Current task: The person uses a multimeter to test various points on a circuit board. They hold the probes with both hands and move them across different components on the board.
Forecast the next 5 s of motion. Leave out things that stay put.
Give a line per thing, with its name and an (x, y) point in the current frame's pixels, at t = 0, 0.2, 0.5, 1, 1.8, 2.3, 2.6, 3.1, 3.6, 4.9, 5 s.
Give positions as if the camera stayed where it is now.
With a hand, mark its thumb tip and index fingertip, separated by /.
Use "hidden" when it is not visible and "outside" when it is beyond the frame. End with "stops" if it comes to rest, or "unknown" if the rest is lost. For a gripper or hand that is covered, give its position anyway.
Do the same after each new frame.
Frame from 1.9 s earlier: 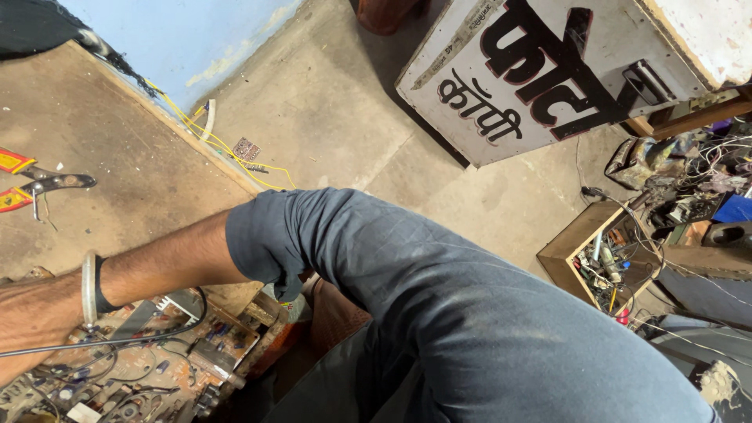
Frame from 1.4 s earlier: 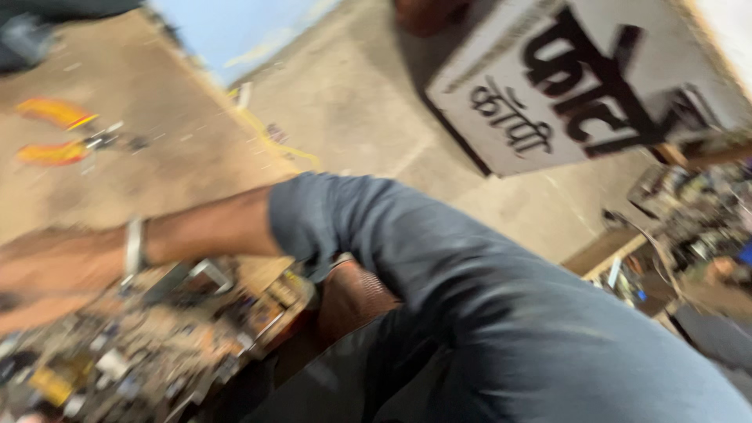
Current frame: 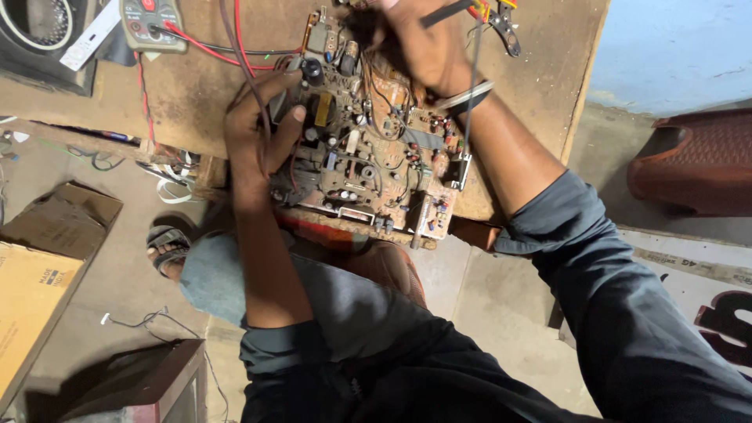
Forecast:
black multimeter probe: (435, 16) (443, 17) (451, 18) (463, 19) (470, 5) (466, 7) (471, 8) (464, 11) (460, 10) (417, 90) (419, 81)
left hand: (300, 107)/(290, 74) (303, 105)/(291, 74) (309, 97)/(297, 66) (291, 86)/(277, 56) (290, 83)/(274, 55) (289, 84)/(275, 54) (289, 85)/(274, 55) (289, 84)/(274, 55) (287, 83)/(272, 54) (276, 155)/(263, 131) (275, 150)/(262, 124)

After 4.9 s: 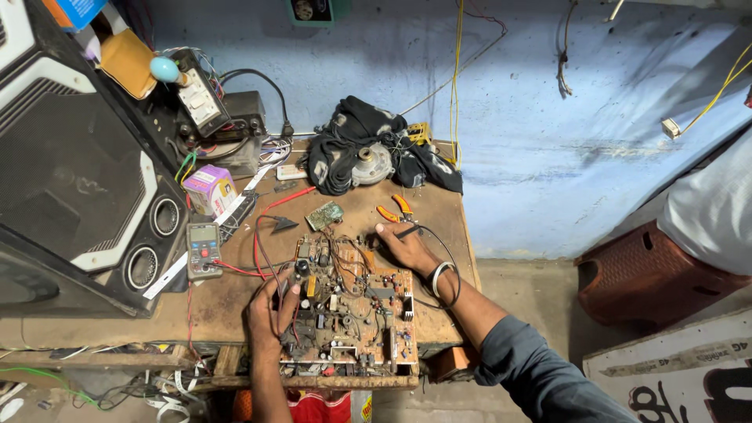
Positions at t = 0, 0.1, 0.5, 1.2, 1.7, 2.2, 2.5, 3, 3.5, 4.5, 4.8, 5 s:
black multimeter probe: (399, 235) (401, 229) (401, 214) (409, 193) (407, 190) (407, 193) (408, 193) stops
left hand: (294, 287)/(287, 270) (295, 282)/(287, 265) (292, 266)/(284, 249) (297, 247)/(287, 228) (295, 245)/(285, 227) (294, 247)/(284, 228) (294, 248)/(285, 229) (296, 248)/(288, 229) stops
right hand: (379, 226)/(383, 243) (379, 220)/(386, 237) (380, 205)/(380, 222) (387, 184)/(389, 200) (385, 181)/(389, 198) (386, 183)/(391, 201) (386, 184)/(391, 200) (389, 185)/(400, 203) (391, 186)/(394, 203) stops

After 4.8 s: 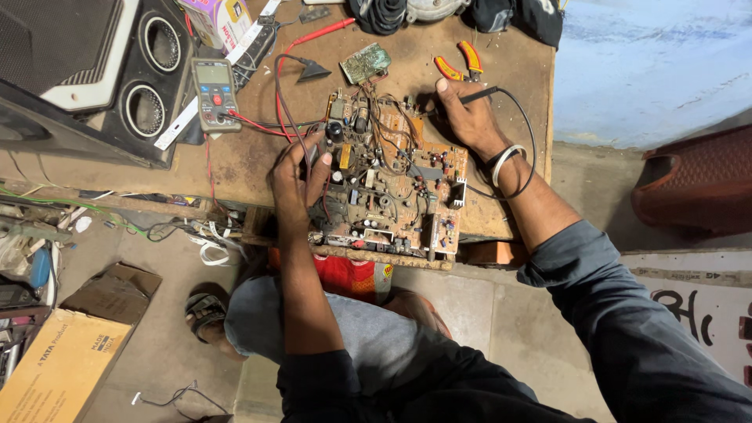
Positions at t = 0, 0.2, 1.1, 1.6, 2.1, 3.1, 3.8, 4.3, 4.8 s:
black multimeter probe: (464, 99) (462, 98) (469, 95) (470, 91) (465, 95) (467, 97) (449, 103) (446, 102) (460, 95)
right hand: (441, 82)/(431, 108) (438, 82)/(429, 107) (447, 77)/(442, 106) (447, 69)/(438, 74) (441, 83)/(433, 85) (442, 81)/(431, 103) (423, 103)/(430, 98) (425, 103)/(429, 99) (444, 89)/(426, 91)

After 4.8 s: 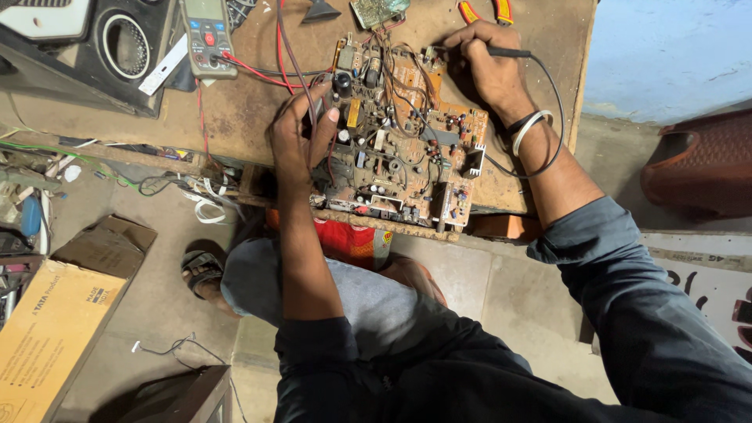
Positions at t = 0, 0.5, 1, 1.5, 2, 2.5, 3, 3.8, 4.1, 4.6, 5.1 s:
black multimeter probe: (490, 51) (486, 55) (481, 55) (456, 73) (447, 67) (443, 75) (442, 76) (442, 80) (461, 68) (473, 64) (468, 60)
left hand: (332, 110)/(322, 86) (332, 111)/(322, 86) (331, 109)/(322, 85) (325, 110)/(281, 67) (325, 110)/(299, 72) (328, 111)/(317, 82) stops
right hand: (473, 41)/(451, 42) (468, 51)/(447, 50) (464, 52)/(445, 50) (443, 72)/(435, 71) (435, 77)/(431, 73) (426, 85)/(419, 83) (424, 85)/(419, 84) (431, 88)/(425, 88) (461, 57)/(449, 66) (481, 43)/(468, 57) (459, 53)/(450, 63)

